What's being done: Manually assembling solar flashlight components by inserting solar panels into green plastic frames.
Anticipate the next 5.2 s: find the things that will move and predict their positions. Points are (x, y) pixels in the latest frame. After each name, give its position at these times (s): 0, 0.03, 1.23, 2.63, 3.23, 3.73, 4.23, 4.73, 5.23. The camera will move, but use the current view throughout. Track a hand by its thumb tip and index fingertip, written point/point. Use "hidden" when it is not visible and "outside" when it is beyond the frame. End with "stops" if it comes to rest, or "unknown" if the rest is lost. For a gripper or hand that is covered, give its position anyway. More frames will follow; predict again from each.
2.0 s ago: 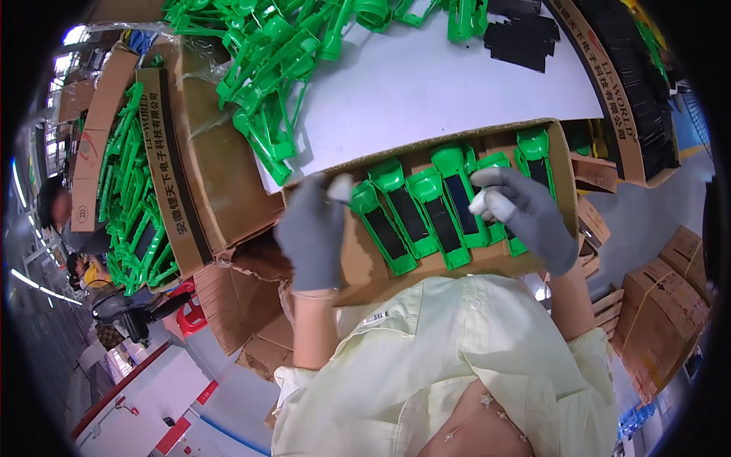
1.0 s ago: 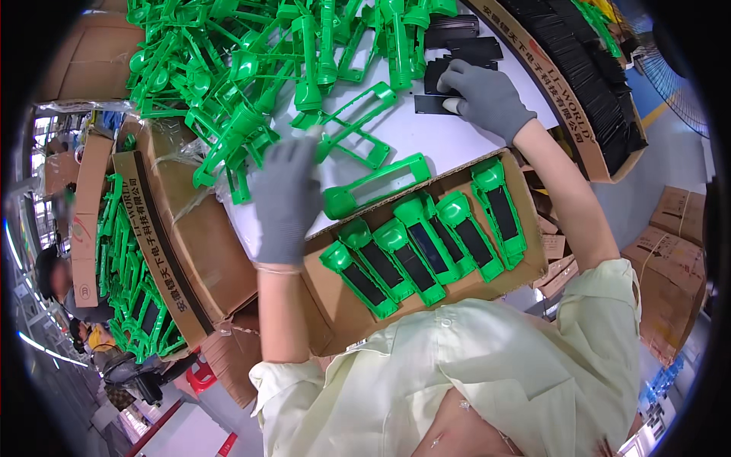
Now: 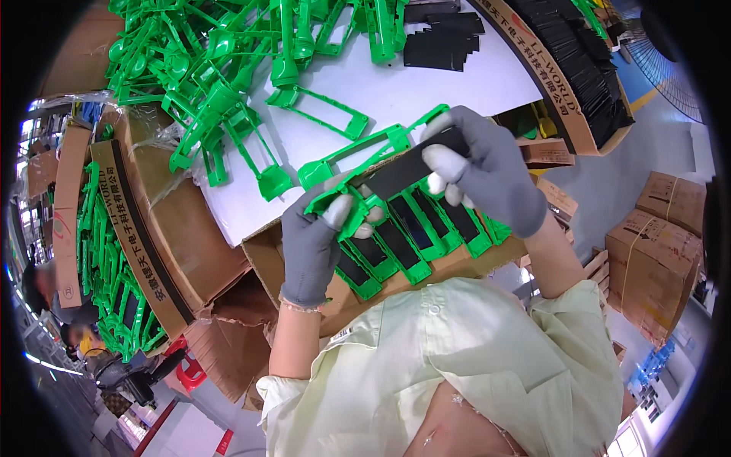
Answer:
green plastic flashlight frame: (371, 169) (373, 172) (400, 229) (293, 244) (293, 244) (293, 244) (293, 244) (293, 244) hidden
green plastic flashlight frame: (256, 153) (256, 153) (256, 153) (252, 152) (375, 188) (390, 191) (392, 205) (357, 263) (311, 269)
black rectangular solar panel: (411, 166) (410, 169) (396, 229) (310, 269) hidden hidden hidden hidden hidden
black rectangular solar panel: hidden hidden hidden (456, 113) (405, 193) (419, 202) (409, 208) (370, 264) (320, 273)
left hand: (343, 199)/(351, 175) (345, 198)/(353, 177) (369, 246)/(369, 224) (237, 191)/(229, 183) (344, 212)/(354, 194) (363, 222)/(370, 199) (370, 229)/(368, 206) (336, 274)/(336, 259) (269, 247)/(253, 229)
right hand: (431, 155)/(426, 147) (431, 157)/(425, 147) (420, 223)/(426, 187) (461, 91)/(451, 86) (426, 186)/(422, 172) (438, 189)/(440, 180) (432, 185)/(450, 150) (403, 259)/(413, 236) (457, 138)/(459, 117)

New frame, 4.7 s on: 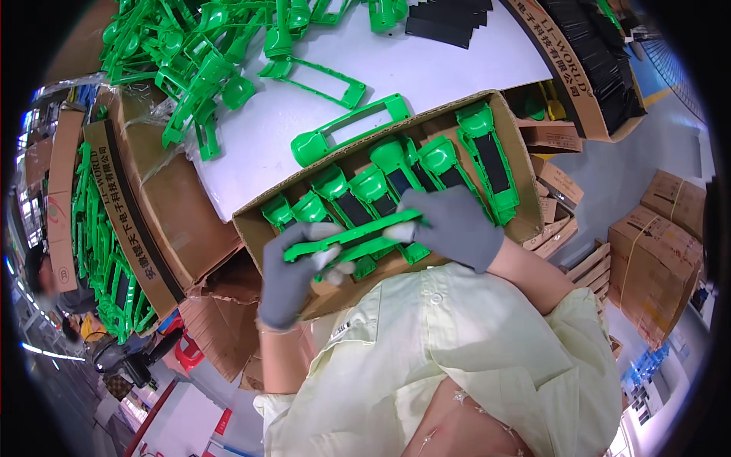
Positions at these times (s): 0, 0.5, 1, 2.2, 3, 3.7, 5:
green plastic flashlight frame: (352, 238) (311, 266) stops
green plastic flashlight frame: (314, 81) (314, 81) (315, 85) (340, 138) (372, 153) (382, 183) (301, 236)
black rectangular solar panel: (363, 239) (306, 257) stops
black rectangular solar panel: hidden hidden (433, 30) (416, 39) (404, 156) (394, 188) (307, 238)
small pile of black solar panels: (447, 21) (447, 21) (447, 21) (447, 21) (447, 21) (447, 21) (411, 38)
left hand: (328, 249)/(328, 233) (260, 221)/(244, 203) (289, 75)/(256, 69) (305, 168)/(310, 149) (342, 185)/(347, 163) (361, 208)/(362, 184) (245, 212)/(230, 201)
right hand: (399, 235)/(410, 211) (459, 108)/(462, 86) (437, 39)/(442, 19) (436, 26)/(440, 20) (429, 150)/(418, 132) (433, 154)/(446, 112) (393, 43)/outside

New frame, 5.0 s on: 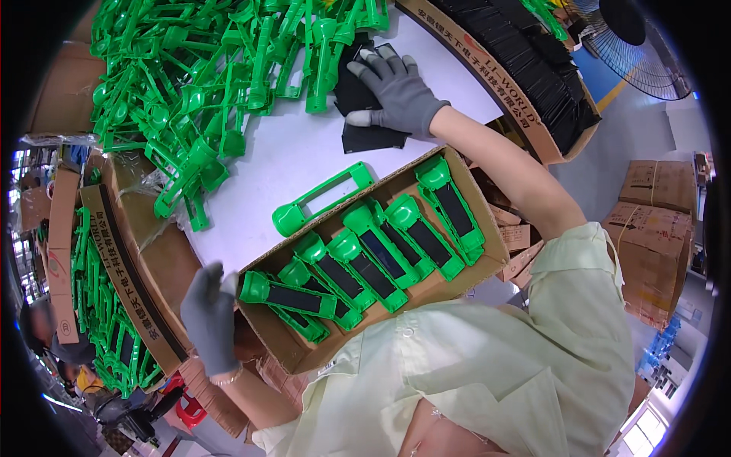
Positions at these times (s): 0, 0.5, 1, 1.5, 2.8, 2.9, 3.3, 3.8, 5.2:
green plastic flashlight frame: (323, 198) (323, 191) (298, 173) (312, 197) (345, 239) (347, 239) (358, 254) (318, 306) (338, 296)
black rectangular solar panel: hidden (358, 140) (374, 99) (368, 178) (357, 242) (360, 241) (365, 260) (323, 308) (325, 293)
left hand: (236, 279)/(222, 269) (297, 213)/(279, 196) (246, 197)/(278, 163) (275, 209)/(286, 184) (331, 257)/(334, 236) (332, 258)/(336, 237) (337, 272)/(336, 254) (302, 297)/(293, 281) (92, 186)/(74, 167)
right hand: (354, 111)/(357, 58) (360, 141)/(358, 118) (366, 108)/(369, 96) (397, 152)/(397, 145) (378, 221)/(380, 211) (380, 222)/(385, 206) (395, 242)/(391, 214) (375, 312)/(382, 280) (354, 146)/(354, 122)

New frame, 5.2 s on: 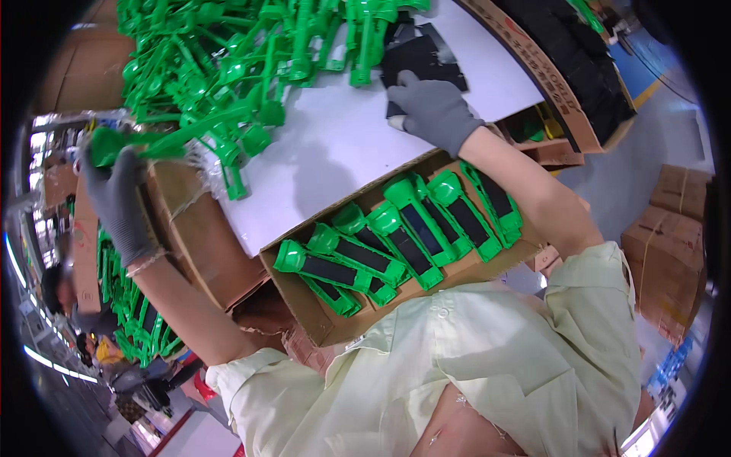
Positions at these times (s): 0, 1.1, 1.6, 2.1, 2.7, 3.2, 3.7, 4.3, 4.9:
green plastic flashlight frame: (166, 139) (380, 193) (394, 195) (375, 249) (384, 238) stops
green plastic flashlight frame: hidden (280, 158) (280, 158) (280, 158) (287, 158) (260, 159) (383, 194) (402, 226) (407, 247)
black rectangular solar panel: (397, 110) (400, 196) (405, 198) (386, 249) stops
black rectangular solar panel: hidden hidden hidden hidden (426, 103) (429, 128) (404, 197) (410, 230) (413, 253)
left hand: (127, 148)/(108, 130) (354, 219)/(359, 199) (373, 218)/(379, 202) (352, 249)/(352, 236) (295, 162)/(277, 128) (267, 195)/(243, 167) (360, 215)/(366, 196) (385, 237)/(386, 219) (393, 229)/(375, 197)
right hand: (400, 119)/(400, 96) (424, 185)/(423, 170) (432, 162)/(447, 128) (441, 194)/(439, 162) (447, 105)/(451, 89) (452, 127)/(453, 119) (426, 182)/(425, 171) (436, 217)/(447, 196) (441, 204)/(456, 181)

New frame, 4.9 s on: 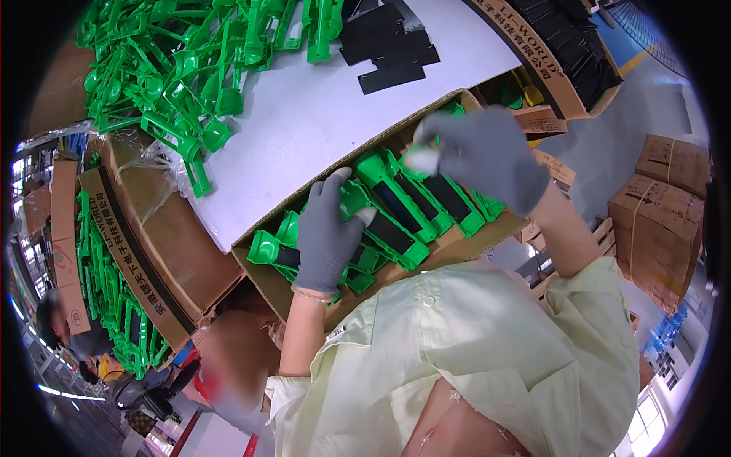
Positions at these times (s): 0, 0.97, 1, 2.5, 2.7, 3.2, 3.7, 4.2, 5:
green plastic flashlight frame: (383, 227) (374, 206) (369, 203) (385, 263) (362, 241) (379, 215) stops
green plastic flashlight frame: hidden hidden hidden hidden hidden hidden hidden (242, 146) (336, 182)
black rectangular solar panel: (389, 233) (378, 211) (377, 207) (396, 276) (369, 240) (392, 218) stops
black rectangular solar panel: hidden hidden hidden hidden hidden (392, 76) (392, 76) (398, 74) (361, 172)
left hand: (366, 209)/(344, 177) (286, 224)/(282, 201) (282, 222)/(287, 199) (381, 211)/(375, 221) (340, 186)/(341, 200) (266, 172)/(269, 173) (234, 147)/(224, 110) (246, 181)/(226, 168) (303, 206)/(308, 185)
right hand: (415, 179)/(431, 153) (406, 219)/(406, 183) (402, 220)/(405, 186) (392, 276)/(391, 271) (385, 265)/(375, 233) (412, 228)/(399, 190) (413, 109)/(413, 91) (420, 78)/(422, 63) (384, 156)/(378, 146)

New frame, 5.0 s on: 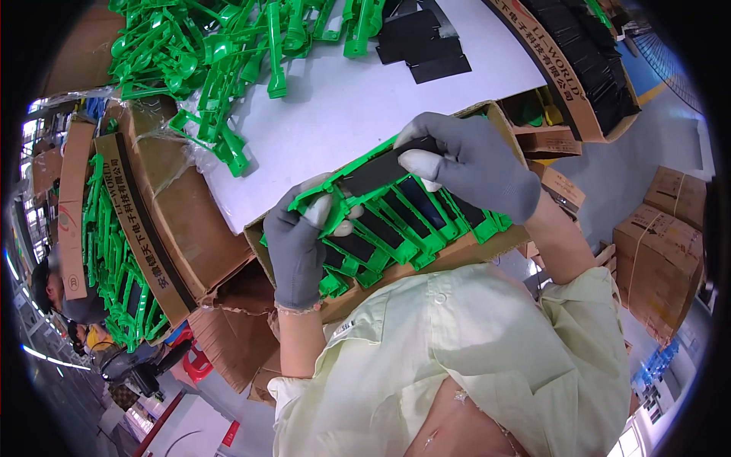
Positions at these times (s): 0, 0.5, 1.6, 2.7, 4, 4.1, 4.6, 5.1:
green plastic flashlight frame: (356, 177) (379, 174) (440, 202) (443, 189) (443, 189) (443, 189) (443, 189) hidden
green plastic flashlight frame: (211, 141) (211, 141) (211, 141) (212, 123) (393, 168) (393, 169) (438, 209) (453, 189)
black rectangular solar panel: (386, 169) (400, 176) (445, 206) (451, 195) (451, 195) (451, 195) (451, 195) hidden
black rectangular solar panel: hidden hidden hidden (446, 51) (412, 172) (412, 168) (443, 215) (458, 193)
left hand: (323, 196)/(330, 177) (339, 197)/(348, 180) (426, 192)/(411, 171) (233, 141)/(220, 144) (373, 198)/(375, 176) (377, 193)/(376, 172) (417, 208)/(411, 195) (403, 174)/(376, 133)
right hand: (409, 156)/(404, 146) (422, 169)/(422, 158) (482, 215)/(491, 202) (456, 66)/(471, 58) (424, 163)/(435, 153) (427, 167)/(456, 141) (468, 226)/(478, 210) (436, 64)/(431, 43)

